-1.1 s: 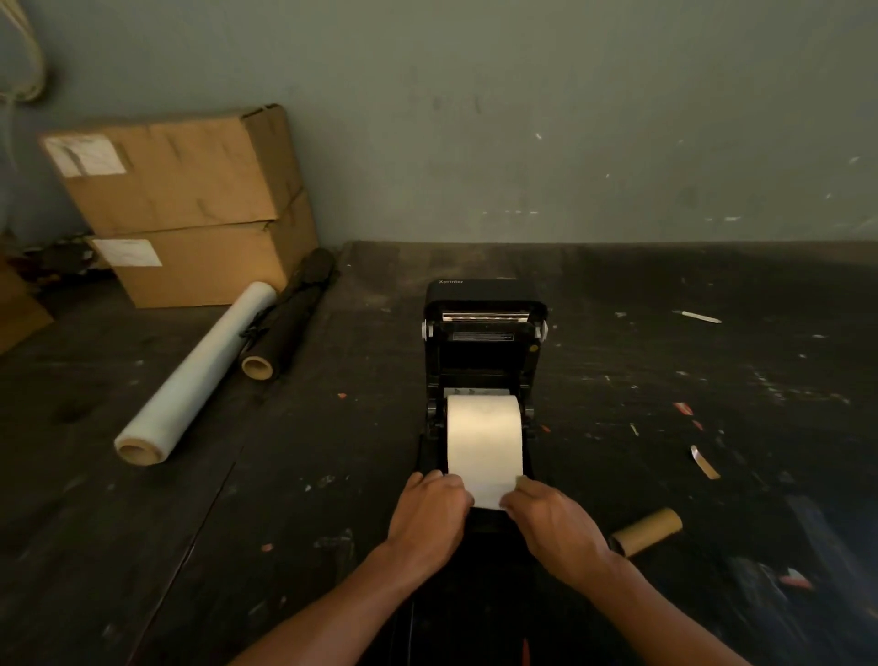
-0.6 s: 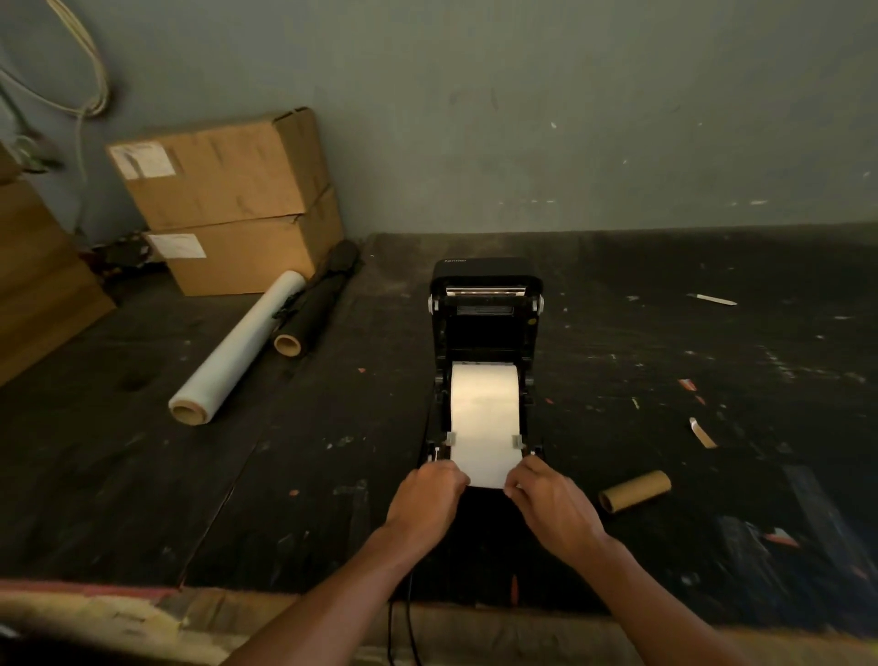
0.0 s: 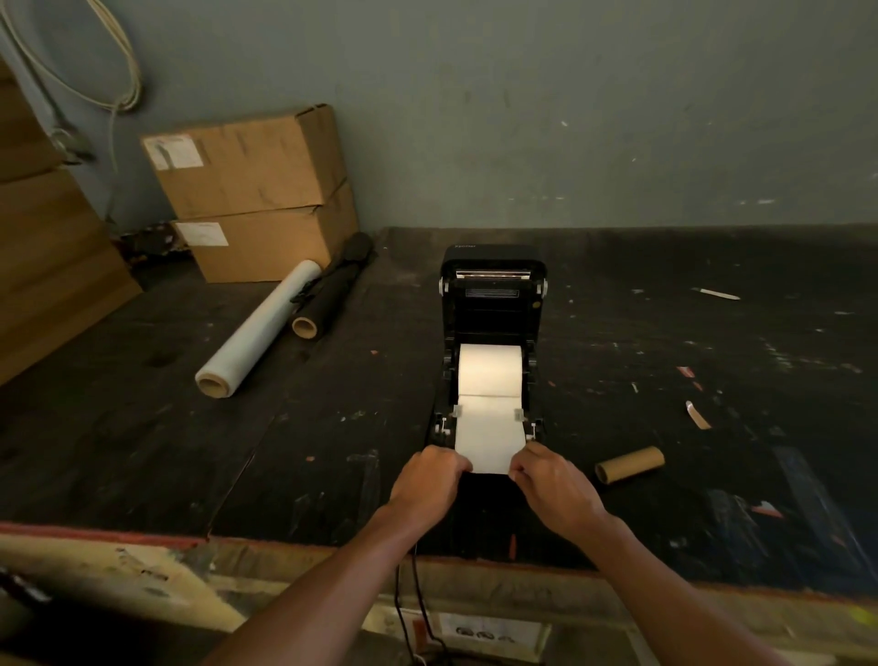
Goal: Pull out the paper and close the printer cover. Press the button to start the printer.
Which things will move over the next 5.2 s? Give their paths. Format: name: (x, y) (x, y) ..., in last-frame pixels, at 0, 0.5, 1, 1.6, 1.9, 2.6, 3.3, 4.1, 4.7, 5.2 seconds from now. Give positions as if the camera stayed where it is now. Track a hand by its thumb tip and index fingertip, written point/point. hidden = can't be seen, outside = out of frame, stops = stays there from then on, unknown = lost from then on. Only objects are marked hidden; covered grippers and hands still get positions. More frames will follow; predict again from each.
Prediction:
white label paper: (490, 420) (489, 431) (488, 438) (485, 471) stops
black printer cover: (492, 290) (492, 290) (492, 290) (492, 284) (492, 286) (491, 289) (489, 367) (490, 381) stops
left hand: (454, 470)/(469, 473) (452, 481)/(469, 485) (461, 454)/(464, 439) (462, 232)/(443, 238) (460, 244)/(465, 255) (458, 250)/(461, 258) (454, 394)/(440, 361) (454, 380)/(426, 376) (452, 384)/(436, 379) (450, 385)/(438, 383)
right hand: (512, 469)/(506, 469) (511, 484)/(505, 485) (501, 414)/(504, 426) (517, 271)/(540, 245) (511, 273)/(538, 246) (528, 272)/(540, 266) (530, 388)/(554, 387) (528, 381)/(546, 399) (535, 389)/(538, 397) (535, 389)/(537, 400)

